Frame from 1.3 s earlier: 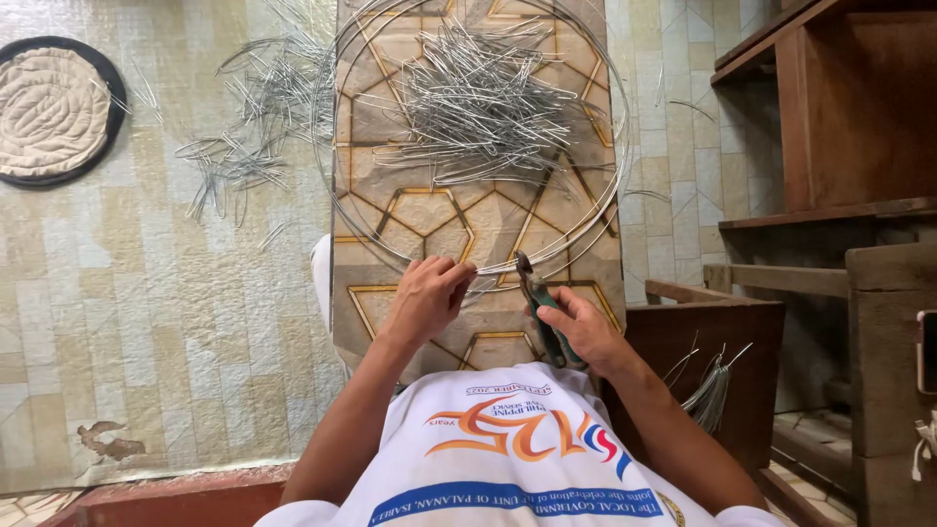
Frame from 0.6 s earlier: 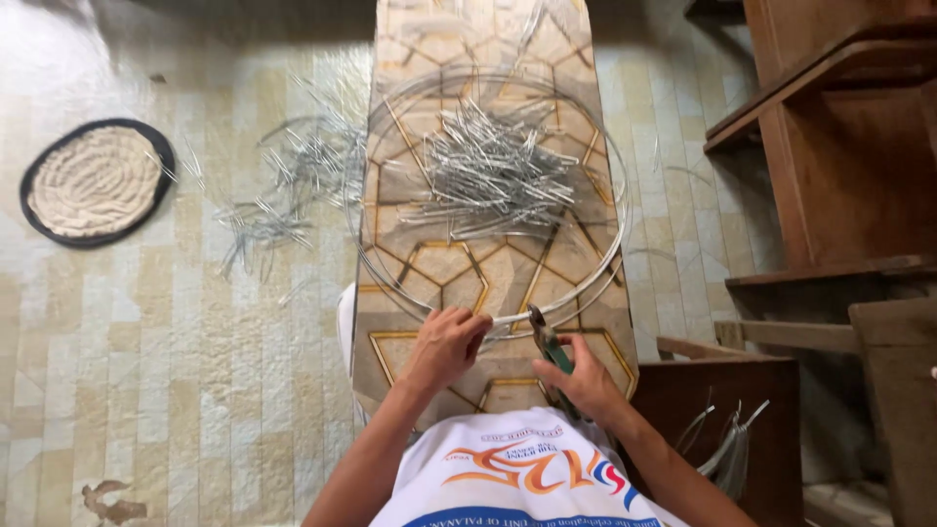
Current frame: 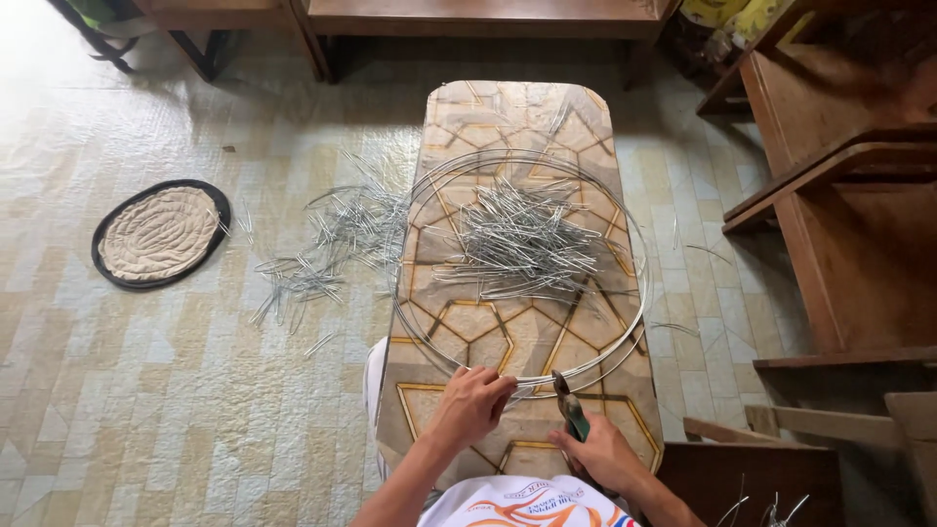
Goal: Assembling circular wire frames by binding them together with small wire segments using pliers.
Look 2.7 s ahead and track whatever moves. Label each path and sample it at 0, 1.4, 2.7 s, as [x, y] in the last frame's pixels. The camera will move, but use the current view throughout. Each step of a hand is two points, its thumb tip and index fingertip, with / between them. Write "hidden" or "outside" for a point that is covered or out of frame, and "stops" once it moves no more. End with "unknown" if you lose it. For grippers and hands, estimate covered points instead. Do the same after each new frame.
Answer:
green-handled cutting pliers: [570, 405] [559, 432] [559, 432]
left hand: [509, 392]/[512, 390] [506, 390]/[504, 394] [529, 387]/[526, 394]
right hand: [547, 432]/[570, 444] [547, 382]/[547, 374] [539, 378]/[535, 373]

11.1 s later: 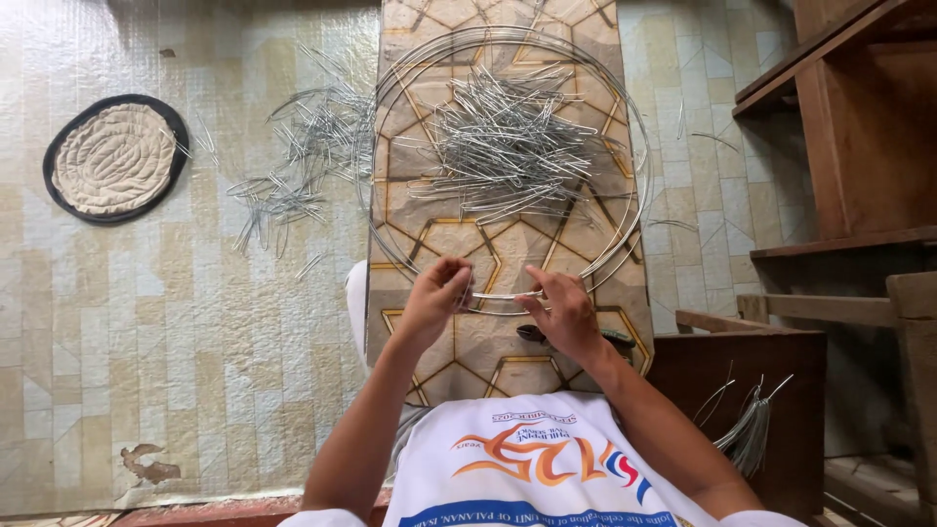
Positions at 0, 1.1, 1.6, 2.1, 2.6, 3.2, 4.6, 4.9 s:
large coil of silver wire: [509, 165] [507, 169] [505, 171] [515, 172] [557, 123] [500, 152] [516, 157] [512, 160]
left hand: [469, 275]/[471, 267] [518, 288]/[519, 291] [507, 286]/[512, 291] [488, 282]/[496, 288] [442, 261]/[455, 267] [409, 246]/[422, 258] [377, 263]/[420, 257] [415, 265]/[423, 256]
right hand: [516, 299]/[525, 272] [515, 304]/[534, 287] [704, 148]/[659, 176] [662, 145]/[655, 161] [662, 217]/[658, 222] [516, 369]/[504, 358] [498, 305]/[521, 289] [501, 296]/[494, 284]

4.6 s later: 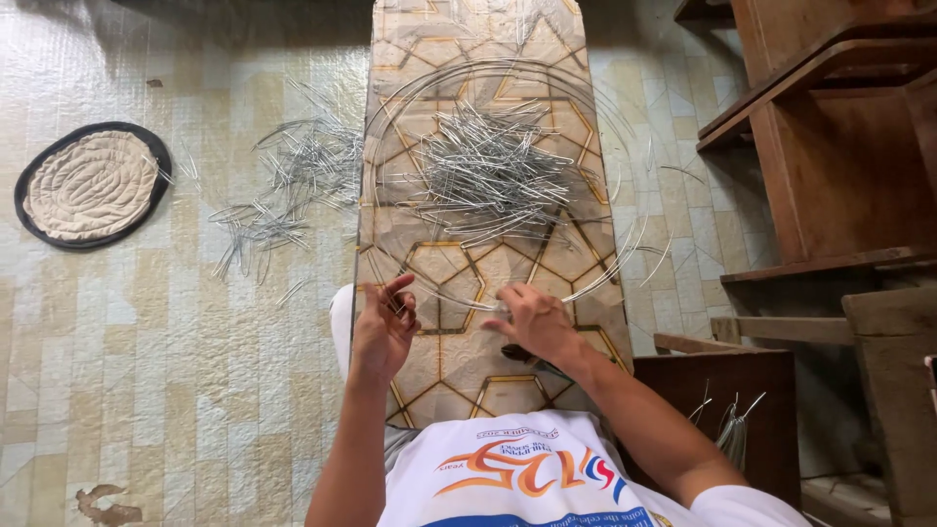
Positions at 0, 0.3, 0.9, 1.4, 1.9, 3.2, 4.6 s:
left hand: [366, 283]/[409, 278] [404, 285]/[412, 276] [398, 261]/[415, 257] [400, 262]/[421, 262] [401, 262]/[416, 270] [406, 280]/[432, 300] [417, 314]/[450, 337]
right hand: [486, 324]/[507, 309] [489, 314]/[482, 303] [496, 330]/[486, 323] [493, 335]/[480, 328] [491, 336]/[479, 328] [464, 337]/[460, 335] [474, 342]/[462, 342]

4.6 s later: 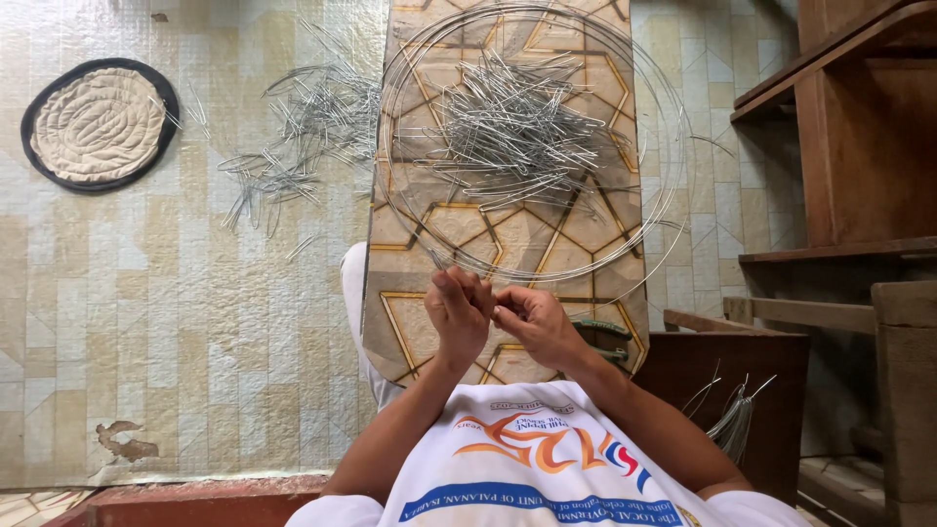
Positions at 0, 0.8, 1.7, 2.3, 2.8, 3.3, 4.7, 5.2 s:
left hand: [437, 276]/[468, 302] [457, 261]/[486, 291] [499, 313]/[504, 303] [512, 305]/[516, 301] [583, 331]/[590, 332] [600, 333]/[592, 332] [488, 275]/[495, 267] [486, 274]/[492, 266]
right hand: [492, 308]/[480, 308] [487, 324]/[490, 331] [504, 309]/[499, 302] [517, 336]/[525, 336] [593, 321]/[613, 320] [589, 316]/[625, 315] [492, 286]/[499, 277] [479, 279]/[503, 290]

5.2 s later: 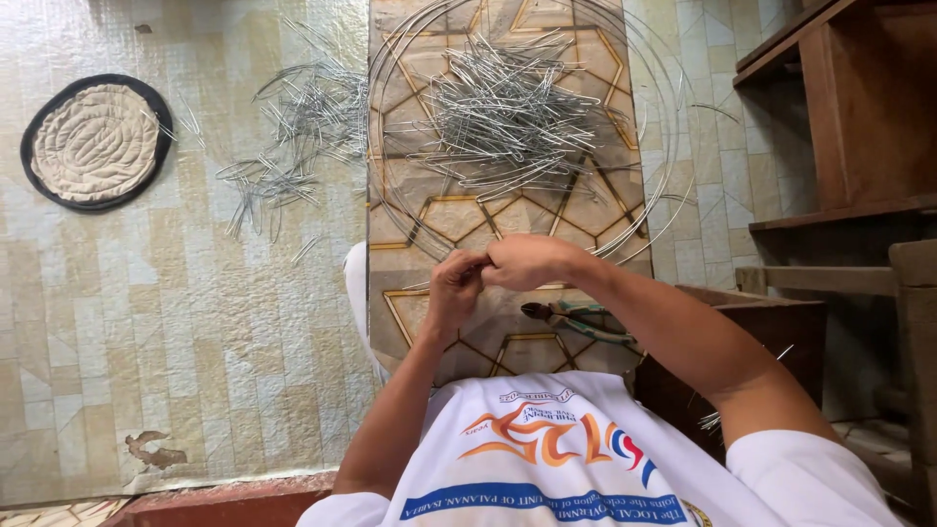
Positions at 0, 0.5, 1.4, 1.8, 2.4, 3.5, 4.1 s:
left hand: [486, 268]/[492, 260] [473, 267]/[481, 261] [465, 253]/[468, 246] [498, 263]/[499, 251] [489, 269]/[497, 269] [500, 297]/[490, 290] [508, 296]/[493, 291]
right hand: [479, 275]/[505, 284] [464, 257]/[500, 279] [476, 267]/[500, 267] [485, 277]/[492, 250] [499, 287]/[512, 273] [517, 296]/[530, 289] [519, 294]/[529, 288]

